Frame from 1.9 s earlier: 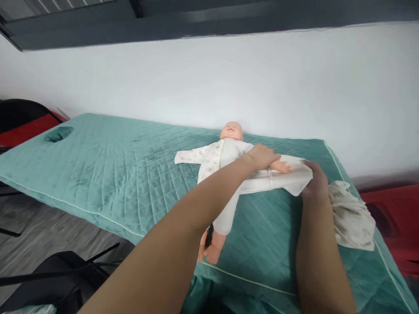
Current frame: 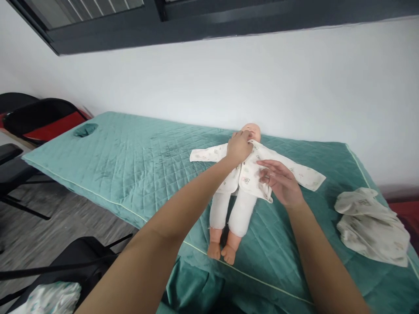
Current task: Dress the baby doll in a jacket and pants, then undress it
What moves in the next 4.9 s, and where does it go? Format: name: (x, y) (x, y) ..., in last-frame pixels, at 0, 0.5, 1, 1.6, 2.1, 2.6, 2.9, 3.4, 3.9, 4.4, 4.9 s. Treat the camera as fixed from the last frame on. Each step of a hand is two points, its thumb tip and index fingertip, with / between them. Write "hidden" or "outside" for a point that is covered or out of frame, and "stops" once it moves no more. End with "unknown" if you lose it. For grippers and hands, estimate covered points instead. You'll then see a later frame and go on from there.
left hand: (247, 142)/(252, 137) (223, 143)/(225, 141) (212, 189)/(218, 184) (220, 192)/(223, 187) (216, 191)/(214, 197) (217, 191)/(214, 197) (217, 191)/(216, 195) (211, 195)/(218, 191) (211, 194)/(217, 195) (212, 194)/(218, 181) (214, 171)/(214, 167)
right hand: (270, 172)/(265, 163) (279, 165)/(276, 170) (280, 169)/(281, 167) (261, 199)/(267, 185) (271, 203)/(269, 200) (255, 188)/(248, 174) (249, 201)/(241, 187) (256, 158)/(257, 154) (247, 142)/(246, 146) (251, 188)/(250, 170) (276, 173)/(275, 172)

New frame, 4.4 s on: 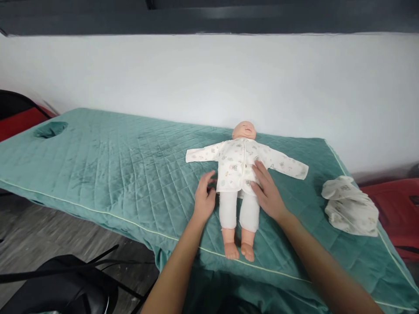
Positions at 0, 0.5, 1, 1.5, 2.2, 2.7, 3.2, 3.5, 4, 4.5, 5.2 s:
baby doll: (241, 180) (241, 180) (246, 169) stops
white patterned baby jacket: (243, 163) (243, 163) (247, 154) (249, 155) (249, 155) (250, 155) (250, 155) (250, 155) (251, 155) stops
left hand: (213, 192)/(218, 178) (213, 169)/(213, 165) (230, 146)/(237, 147) (218, 142)/(227, 142) (189, 144)/(194, 141) (195, 144)/(191, 142) (222, 175)/(228, 163) (226, 181)/(233, 167) (231, 181)/(237, 170) (234, 170)/(235, 170) (203, 166)/(201, 168)
right hand: (252, 183)/(250, 165) (272, 167)/(270, 167) (271, 153)/(263, 150) (276, 153)/(272, 149) (306, 158)/(306, 152) (274, 160)/(279, 148) (256, 184)/(260, 165) (260, 182)/(263, 166) (257, 179)/(258, 175) (289, 171)/(291, 173) (308, 185)/(309, 187)

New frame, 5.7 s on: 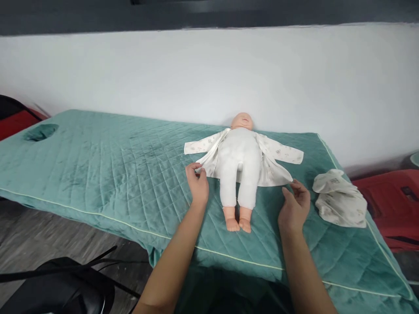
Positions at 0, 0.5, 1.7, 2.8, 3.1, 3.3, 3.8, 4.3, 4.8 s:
white patterned baby pants: (340, 200) (340, 200) (234, 159) (230, 209) (252, 209) (231, 211) (244, 211) (249, 206) (237, 203)
left hand: (202, 170)/(201, 167) (208, 173)/(211, 169) (187, 151)/(193, 149) (242, 179)/(244, 166) (271, 257)/(271, 212) (235, 199)/(237, 179) (232, 215)/(239, 190) (236, 220)/(245, 196) (243, 195)/(246, 188)
right hand: (285, 189)/(294, 186) (305, 192)/(313, 178) (293, 177)/(297, 164) (247, 248)/(248, 223) (294, 163)/(267, 180) (252, 227)/(239, 213) (253, 169)/(234, 174) (263, 166)/(243, 166) (249, 203)/(241, 193)

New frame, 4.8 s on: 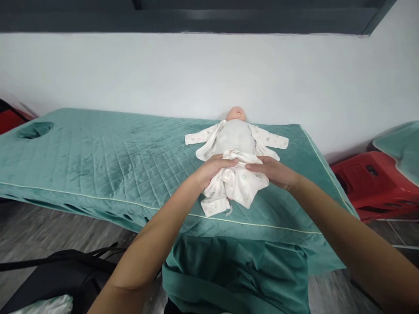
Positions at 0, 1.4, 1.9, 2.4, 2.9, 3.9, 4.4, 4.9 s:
white patterned baby pants: (234, 181) (237, 173) (229, 167) (226, 166) (227, 166) stops
left hand: (240, 163)/(242, 161) (247, 154)/(246, 151) (231, 150)/(229, 147) (226, 153)/(227, 147) (224, 153)/(221, 150) (227, 157)/(223, 154) (223, 155)/(223, 149) (223, 155)/(222, 150)
right hand: (245, 168)/(238, 166) (257, 160)/(257, 158) (244, 156)/(246, 146) (226, 146)/(234, 149) (226, 155)/(228, 154) (227, 155)/(226, 154) (224, 155)/(222, 153) (224, 155)/(219, 152)

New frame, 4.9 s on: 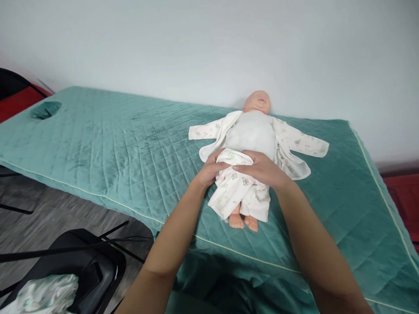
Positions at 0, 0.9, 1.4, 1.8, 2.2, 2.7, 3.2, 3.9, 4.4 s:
white patterned baby pants: (240, 184) (248, 202) (255, 216) (250, 219) (247, 218) (245, 215) (241, 207) (239, 184) (242, 186)
left hand: (233, 165)/(232, 156) (242, 195)/(237, 199) (240, 216)/(242, 211) (234, 228)/(236, 227) (225, 225)/(224, 227) (224, 214)/(222, 219) (215, 189)/(216, 191) (222, 156)/(222, 155) (214, 157)/(220, 166)
right hand: (233, 168)/(228, 159) (247, 181)/(239, 181) (248, 185)/(241, 187) (246, 190)/(244, 192) (244, 194)/(245, 194) (242, 192)/(246, 191) (236, 192)/(244, 189) (237, 167)/(239, 169) (261, 153)/(260, 159)

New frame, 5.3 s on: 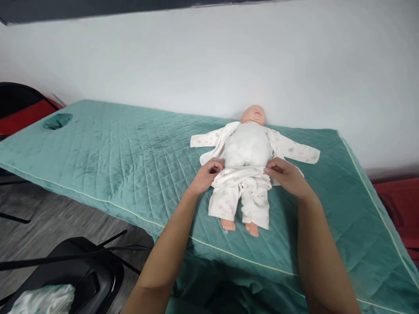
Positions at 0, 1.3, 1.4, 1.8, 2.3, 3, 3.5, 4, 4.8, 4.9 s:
white patterned baby pants: (241, 192) (243, 178) (243, 178) (243, 178) (243, 178) (242, 179) (243, 181) stops
left hand: (226, 173)/(223, 173) (224, 148)/(222, 151) (226, 149)/(223, 151) (228, 153)/(226, 151) (228, 157)/(226, 157) (222, 146)/(222, 147) (226, 155)/(228, 151) (229, 151)/(230, 149) (228, 151)/(232, 152) (228, 151)/(230, 153)
right hand: (265, 169)/(268, 173) (269, 147)/(271, 150) (268, 149)/(270, 151) (267, 155)/(270, 156) (266, 160)/(267, 162) (269, 157)/(269, 156) (266, 161)/(264, 160) (265, 155)/(262, 152) (265, 156)/(264, 155) (267, 157)/(265, 157)

